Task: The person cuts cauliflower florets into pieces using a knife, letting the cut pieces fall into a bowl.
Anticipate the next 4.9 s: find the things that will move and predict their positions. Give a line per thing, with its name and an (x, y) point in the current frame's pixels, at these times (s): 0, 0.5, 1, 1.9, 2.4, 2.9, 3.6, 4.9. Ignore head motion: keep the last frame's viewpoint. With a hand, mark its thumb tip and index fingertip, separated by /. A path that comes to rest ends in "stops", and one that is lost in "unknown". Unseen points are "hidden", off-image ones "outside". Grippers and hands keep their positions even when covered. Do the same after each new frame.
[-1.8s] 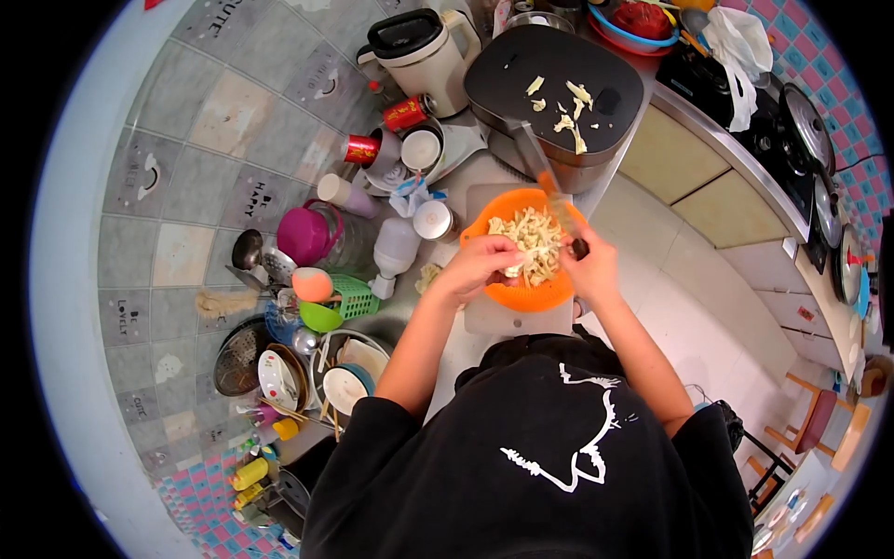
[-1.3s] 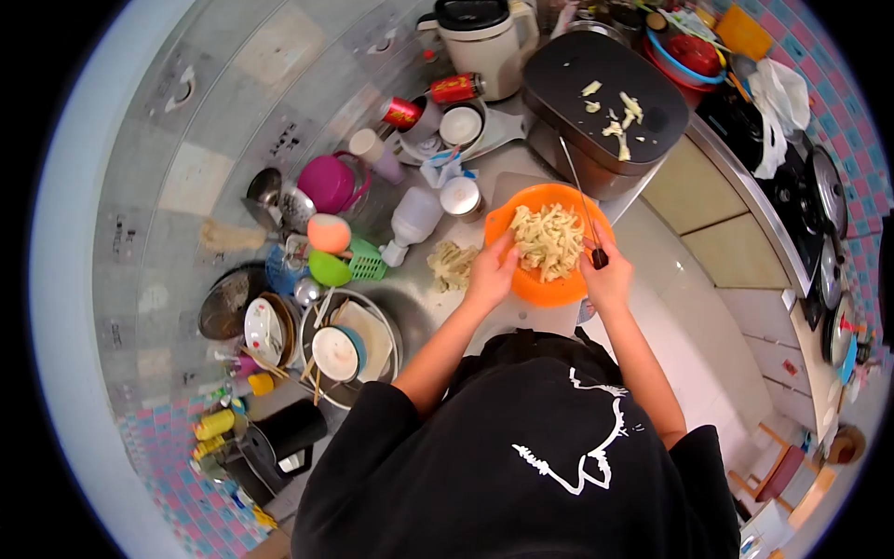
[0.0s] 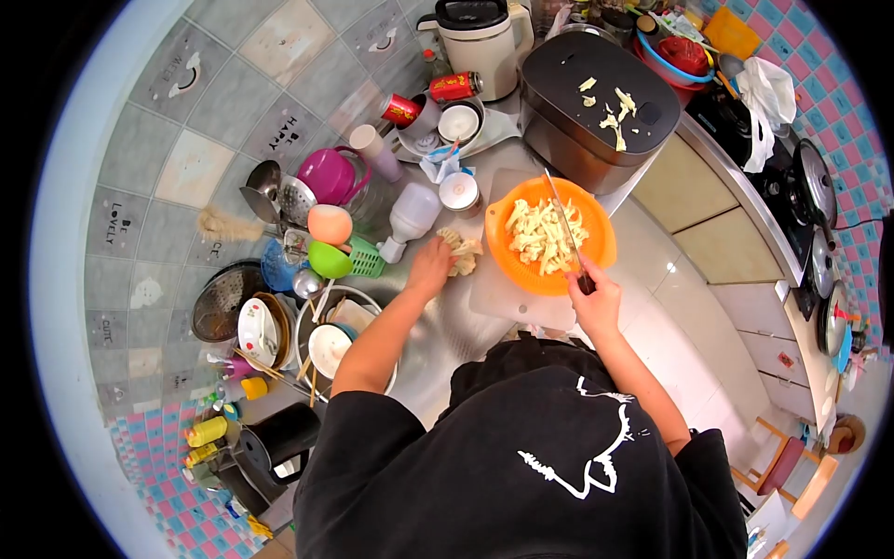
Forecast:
steel cleaver: (563, 218) (556, 212) (552, 187) (600, 146) (513, 223) (508, 227) (505, 216) (503, 205)
cauliflower floret: (450, 242) (452, 244) (469, 200) (571, 218) (529, 197) (522, 191) (513, 193) (524, 211)
left hand: (454, 261)/(446, 251) (461, 258)/(452, 252) (474, 218)/(480, 203) (572, 231)/(568, 191) (514, 177)/(535, 185) (505, 170)/(523, 175) (489, 168)/(507, 173) (507, 198)/(516, 199)
right hand: (573, 277)/(580, 256) (567, 272)/(573, 252) (564, 253)/(570, 234) (590, 224)/(600, 205) (566, 268)/(570, 240) (567, 270)/(568, 244) (556, 271)/(558, 239) (553, 266)/(554, 231)

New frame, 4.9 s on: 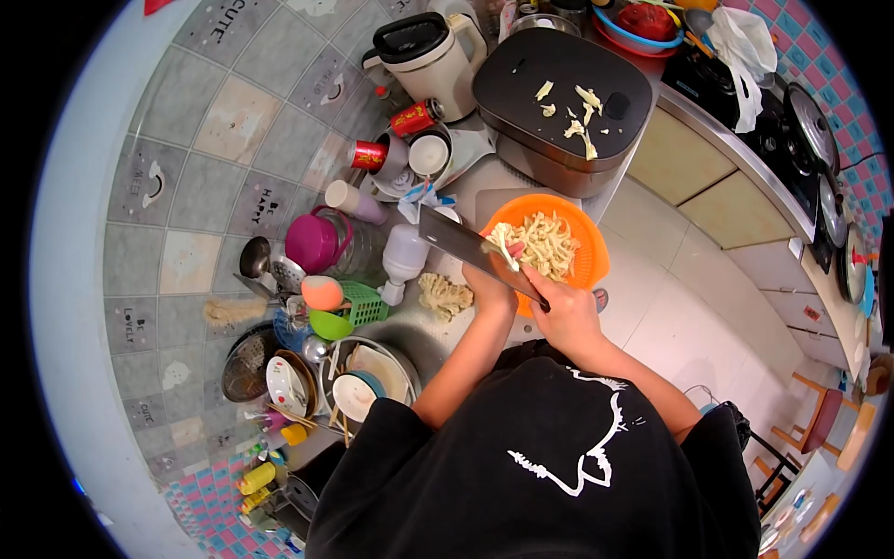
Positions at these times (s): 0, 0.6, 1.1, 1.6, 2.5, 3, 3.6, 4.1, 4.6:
steel cleaver: (474, 250) (513, 244) (530, 238) (469, 280) (473, 261) (472, 252) (477, 281) (489, 252) (555, 184)
cauliflower floret: (501, 243) (506, 253) (502, 252) (497, 235) (508, 241) (506, 243) (496, 229) (507, 231) (525, 244)
left hand: (481, 237)/(491, 232) (490, 238)/(507, 235) (481, 223)/(503, 220) (485, 215)/(494, 215) (486, 227)/(500, 220) (477, 227)/(495, 220) (475, 219)/(495, 203) (488, 228)/(506, 212) (523, 237)/(529, 228)
right hand: (535, 301)/(530, 267) (550, 286)/(546, 259) (560, 284)/(556, 257) (536, 309)/(528, 284) (538, 300)/(531, 270) (538, 299)/(531, 268) (538, 302)/(536, 278) (556, 295)/(549, 265) (539, 278)/(551, 258)

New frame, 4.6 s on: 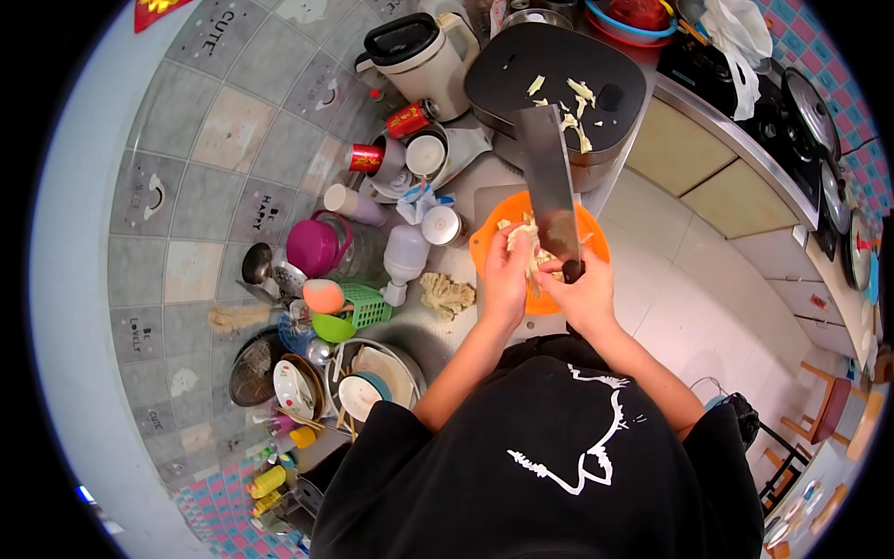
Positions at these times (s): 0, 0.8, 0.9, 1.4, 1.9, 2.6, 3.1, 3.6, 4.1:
steel cleaver: (549, 179) (565, 168) (555, 170) (584, 167) (592, 168) (452, 283) (455, 281) (453, 265) (457, 243)
cauliflower floret: (521, 240) (497, 243) (501, 248) (509, 256) (484, 264) (482, 243) (485, 247) (488, 247) (494, 246)
left hand: (518, 234)/(525, 224) (519, 249)/(509, 231) (530, 248)/(513, 231) (529, 253)/(512, 250) (494, 250)/(493, 245) (468, 212)/(480, 218) (477, 215)/(485, 220) (471, 226)/(481, 227) (466, 228)/(490, 229)
right hand: (536, 274)/(548, 254) (558, 268)/(570, 242) (550, 271)/(563, 243) (549, 251)/(561, 242) (562, 248)/(577, 234) (529, 325)/(513, 289) (528, 326)/(513, 288) (522, 322)/(509, 279) (520, 311)/(512, 269)

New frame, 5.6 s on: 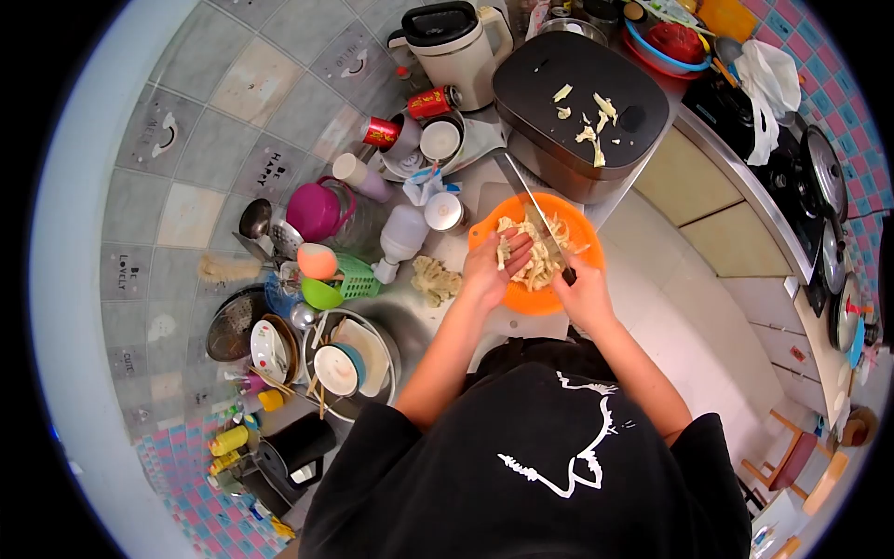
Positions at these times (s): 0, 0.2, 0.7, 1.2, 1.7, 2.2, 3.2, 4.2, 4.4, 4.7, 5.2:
steel cleaver: (531, 208) (549, 208) (550, 218) (522, 238) (525, 243) (573, 184) (574, 165) (441, 297) (443, 297) (440, 293) (444, 281)
cauliflower floret: hidden hidden (431, 266) (452, 273) (457, 266) (519, 259) (537, 262) (474, 237) (473, 237) (472, 242) (475, 250)
left hand: (491, 231)/(513, 231) (488, 232)/(494, 227) (435, 287)/(433, 273) (440, 283)/(440, 272) (442, 274)/(438, 265) (512, 289)/(499, 273) (526, 267)/(525, 253) (443, 219)/(464, 220) (440, 221)/(461, 221) (439, 226)/(463, 228) (442, 234)/(462, 234)
right hand: (557, 275)/(556, 249) (578, 265)/(575, 240) (592, 268)/(581, 244) (555, 297)/(554, 274) (548, 308)/(550, 284) (546, 274)/(556, 262) (552, 264)/(561, 238) (517, 333)/(504, 302) (518, 333)/(503, 302) (513, 324)/(499, 297) (514, 321)/(500, 290)

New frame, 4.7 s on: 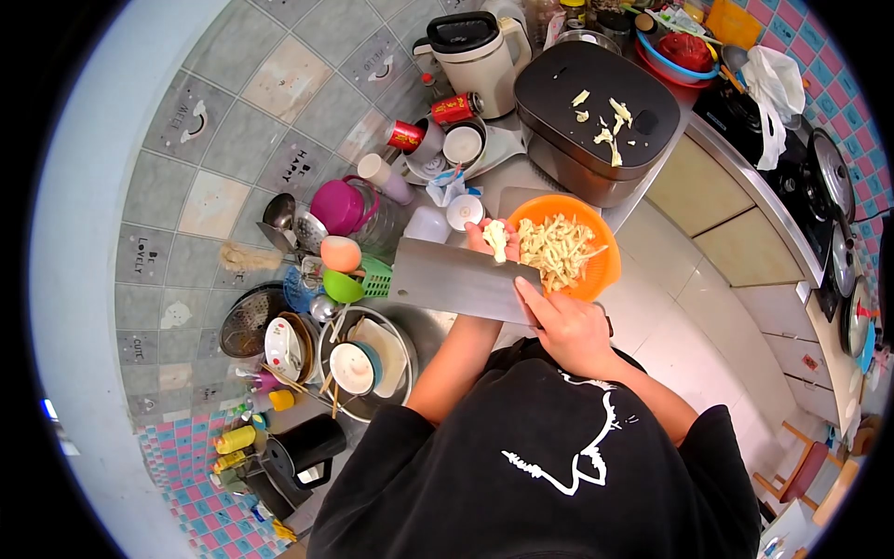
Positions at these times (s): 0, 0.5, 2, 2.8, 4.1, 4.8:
steel cleaver: (467, 281) (470, 270) (481, 270) (480, 258) (552, 230) (488, 263)
cauliflower floret: (496, 238) (498, 248) (519, 235) (516, 250) (522, 264) (523, 235)
left hand: (463, 222)/(487, 224) (465, 232)/(485, 232) (506, 218)/(518, 219) (496, 236)/(514, 235) (508, 241)/(528, 241) (504, 214)/(519, 214)
right hand: (537, 313)/(525, 284) (538, 312)/(525, 279) (549, 319)/(538, 282) (546, 320)/(540, 280) (575, 290)/(576, 262) (548, 323)/(545, 289)

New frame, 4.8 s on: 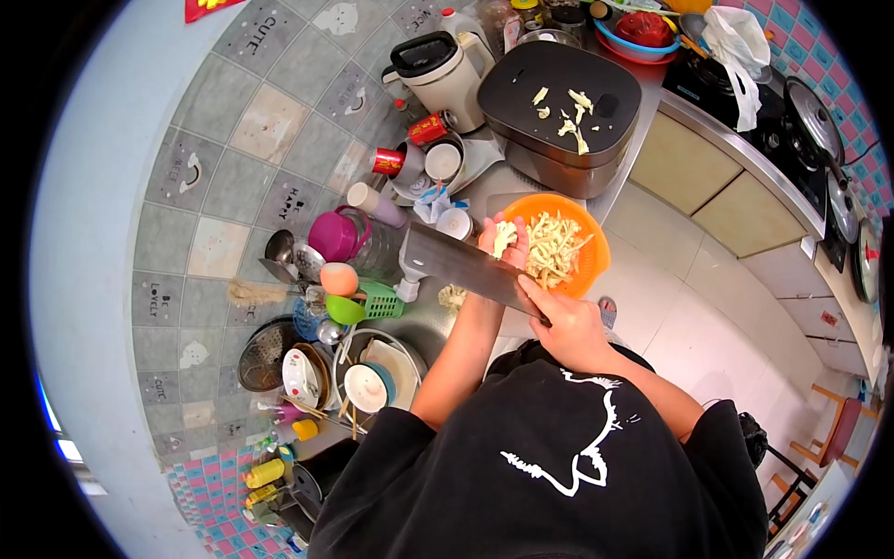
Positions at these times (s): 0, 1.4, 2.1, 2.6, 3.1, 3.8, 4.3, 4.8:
steel cleaver: (467, 266) (475, 248) (493, 235) (469, 243) (465, 249) (482, 232) (507, 234) (551, 215)
cauliflower floret: (504, 236) (512, 249) (510, 261) (496, 241) (496, 246) (510, 243) (513, 257) hidden
left hand: (484, 220)/(497, 217) (492, 237)/(500, 235) (493, 244)/(502, 237) (479, 230)/(494, 226) (479, 236)/(493, 229) (497, 234)/(506, 228) (496, 250)/(509, 240) (478, 247)/(498, 238)
right hand: (534, 316)/(524, 282) (536, 309)/(529, 269) (544, 286)/(537, 256) (535, 303)/(523, 270) (531, 311)/(517, 274) (531, 293)/(527, 261) (539, 289)/(533, 263) (571, 269)/(571, 247)

